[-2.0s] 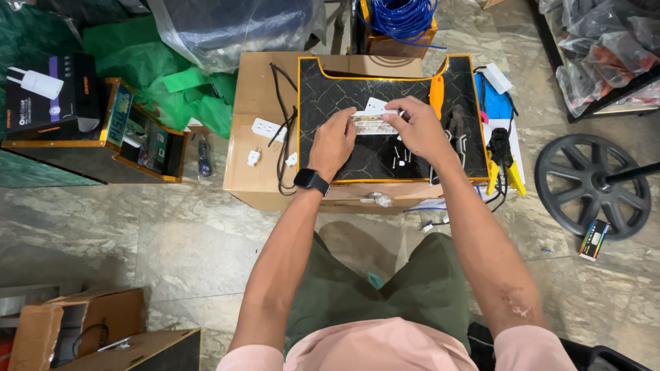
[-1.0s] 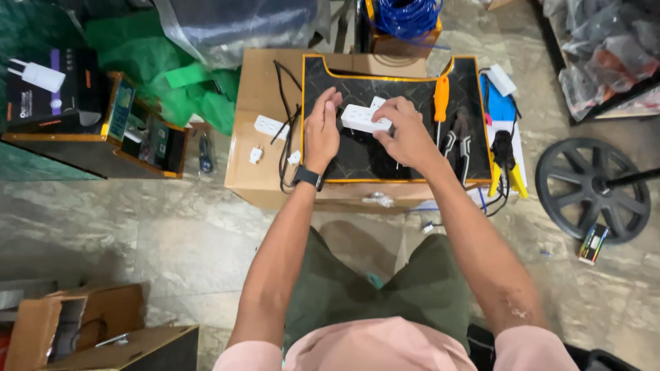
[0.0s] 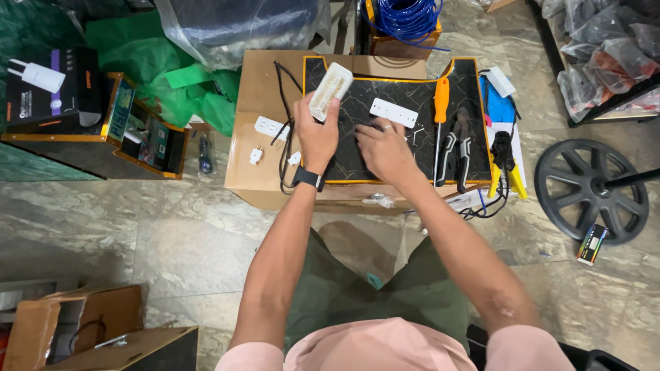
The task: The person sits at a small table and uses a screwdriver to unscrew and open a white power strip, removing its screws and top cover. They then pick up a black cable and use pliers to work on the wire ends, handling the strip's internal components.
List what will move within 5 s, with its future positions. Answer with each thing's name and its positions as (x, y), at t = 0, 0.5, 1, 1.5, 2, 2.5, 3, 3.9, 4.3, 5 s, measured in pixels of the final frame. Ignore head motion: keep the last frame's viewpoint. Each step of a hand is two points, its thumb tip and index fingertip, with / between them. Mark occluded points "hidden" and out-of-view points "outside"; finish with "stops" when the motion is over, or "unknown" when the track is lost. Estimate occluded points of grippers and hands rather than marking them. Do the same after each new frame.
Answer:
white power strip body: (330, 91) (349, 101) (373, 133) (375, 138) stops
orange-handled screwdriver: (440, 114) (440, 114) (440, 114) (444, 111) (446, 106) (411, 133) (415, 125) (434, 78) (418, 74) (424, 75)
bunch of small screws: (415, 136) (419, 136) (416, 143) (414, 150) stops
left hand: (336, 101)/(319, 94) (346, 107)/(336, 100) (371, 140)/(366, 122) (376, 151)/(378, 125) (384, 173)/(392, 134) (375, 156)/(379, 124) (381, 153)/(377, 130) (374, 148)/(378, 130) stops
right hand: (362, 146)/(358, 135) (363, 166)/(374, 139) (408, 134)/(415, 120) (433, 120)/(454, 107) (433, 113)/(457, 101) (391, 168)/(413, 141) (407, 154)/(424, 129) (426, 70)/(421, 76) (419, 68)/(407, 75) (433, 67)/(410, 75)

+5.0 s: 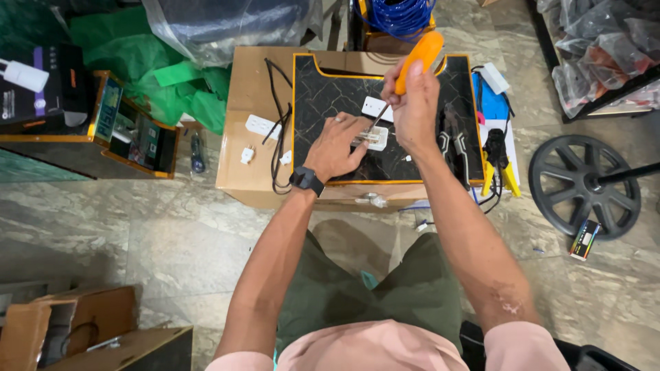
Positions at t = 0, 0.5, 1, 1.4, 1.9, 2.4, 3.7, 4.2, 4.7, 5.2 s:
orange-handled screwdriver: (409, 74) (394, 72) (392, 64) (399, 76) (387, 77) (393, 79) (388, 77) (377, 79) (405, 76) (409, 71)
left hand: (365, 146)/(370, 127) (364, 145)/(368, 125) (365, 145)/(369, 123) (386, 153)/(366, 128) (382, 153)/(368, 128) (381, 154)/(368, 130) (385, 152)/(369, 125) (379, 151)/(368, 119) (385, 152)/(371, 127) (386, 152)/(372, 125)
right hand: (422, 64)/(399, 73) (383, 69)/(382, 75) (373, 72)/(409, 8) (399, 49)/(413, 28) (392, 60)/(420, 17) (373, 106)/(381, 91) (378, 106)/(382, 85) (362, 117)/(368, 112) (374, 110)/(378, 98) (379, 106)/(384, 94)

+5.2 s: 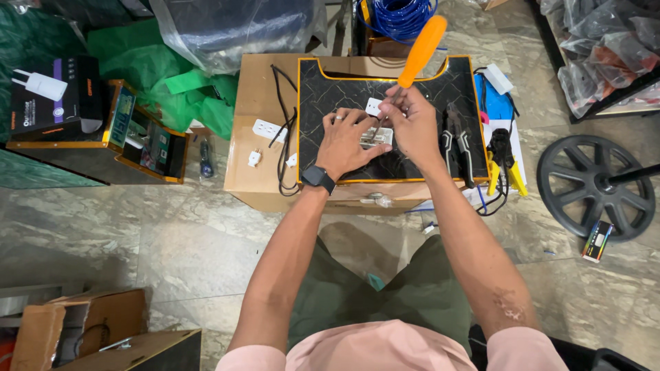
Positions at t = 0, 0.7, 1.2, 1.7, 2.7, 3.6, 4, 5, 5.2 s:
orange-handled screwdriver: (411, 70) (436, 71) (406, 83) (395, 86) (404, 87) (393, 90) stops
left hand: (390, 150)/(376, 125) (369, 129)/(366, 128) (371, 129)/(366, 127) (372, 130)/(366, 129) (371, 130)/(365, 129) (356, 117)/(352, 119) stops
right hand: (383, 106)/(387, 94) (398, 96)/(404, 85) (383, 114)/(386, 107) (373, 119)/(380, 109) (389, 75)/(416, 38) (392, 67)/(401, 47) (399, 84)/(411, 37) (379, 107)/(388, 95) (385, 107)/(385, 87)

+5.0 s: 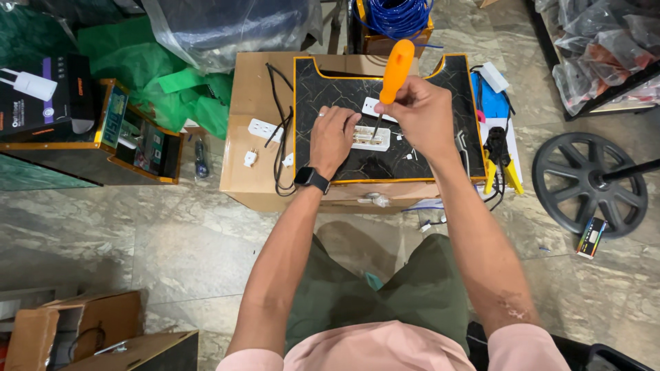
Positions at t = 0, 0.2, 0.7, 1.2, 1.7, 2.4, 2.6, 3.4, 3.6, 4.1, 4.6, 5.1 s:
white power strip body: (367, 138) (367, 138) (369, 139) (368, 143) (373, 144) (355, 142) (355, 142) (353, 158) (353, 159) (355, 153) (359, 145) (364, 149)
orange-handled screwdriver: (391, 87) (389, 85) (403, 83) (425, 92) (465, 84) (523, 109) (528, 115) (424, 95) (409, 94) (389, 94) (385, 82) (392, 79)
left hand: (357, 116)/(352, 117) (357, 116)/(351, 118) (360, 121)/(359, 118) (358, 132)/(364, 125) (367, 139)/(372, 135) (407, 153)/(415, 149) (402, 151)/(420, 146) (351, 126)/(354, 117) (356, 134)/(360, 127) (355, 129)/(358, 124) (358, 119)/(362, 112) (370, 131)/(370, 123)
right hand: (378, 106)/(386, 93) (383, 106)/(384, 85) (388, 107)/(391, 83) (395, 117)/(406, 86) (433, 109)/(439, 82) (484, 132)/(496, 108) (488, 133)/(503, 109) (403, 109)/(411, 91) (389, 107)/(395, 91) (374, 108)/(378, 94) (369, 98)/(382, 81) (370, 92)/(395, 63)

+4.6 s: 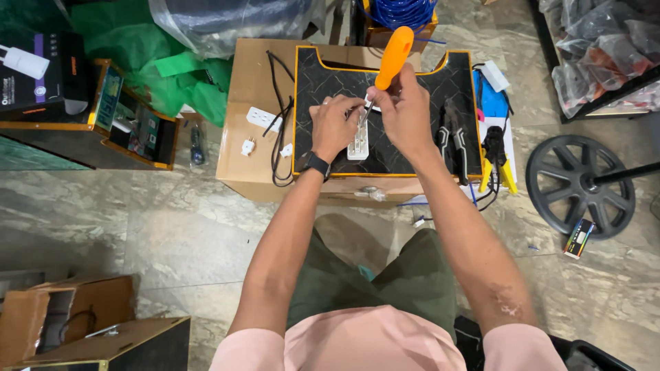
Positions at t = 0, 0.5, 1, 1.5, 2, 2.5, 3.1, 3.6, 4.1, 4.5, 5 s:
left hand: (359, 110)/(363, 104) (371, 122)/(371, 114) (367, 119)/(368, 113) (369, 120)/(367, 112) (367, 118)/(371, 110) (366, 115)/(365, 108) (363, 114)/(366, 100) (364, 117)/(361, 109) (363, 117)/(362, 107) (367, 119)/(360, 110) (357, 112)/(361, 103)
right hand: (372, 89)/(385, 73) (373, 84)/(399, 55) (384, 41)/(401, 26) (379, 37)/(390, 28) (374, 50)/(377, 26) (362, 98)/(369, 86) (368, 93)/(368, 83) (366, 93)/(370, 84) (362, 101)/(365, 87) (360, 96)/(364, 89) (369, 92)/(368, 68)

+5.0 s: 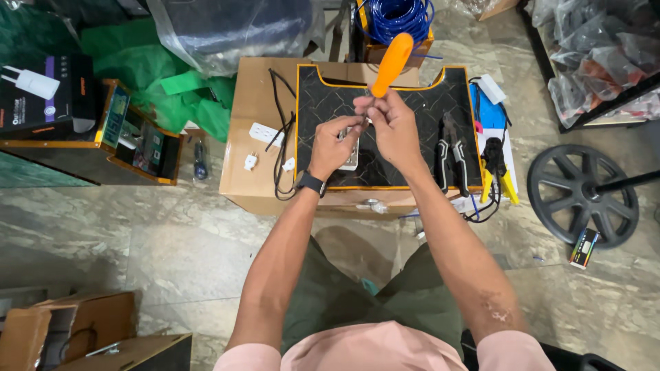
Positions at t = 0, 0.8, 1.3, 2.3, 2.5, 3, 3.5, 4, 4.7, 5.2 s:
white power strip body: (350, 149) (351, 145) (358, 151) (367, 149) (367, 149) (363, 155) stops
orange-handled screwdriver: (385, 80) (451, 95) (500, 113) (477, 106) (482, 107) (461, 88) (391, 81) (386, 85) (371, 96) (379, 98)
left hand: (358, 127)/(362, 118) (360, 134)/(360, 126) (370, 134)/(371, 130) (370, 122)/(383, 111) (354, 128)/(358, 120) (355, 139)/(362, 133) (352, 140)/(355, 134) stops
right hand: (370, 108)/(368, 84) (401, 105)/(402, 97) (468, 122)/(460, 127) (461, 124)/(457, 126) (466, 123)/(463, 126) (440, 108)/(445, 101) (375, 98)/(381, 86) (371, 102)/(375, 89) (358, 113)/(368, 96) (364, 113)/(369, 98)

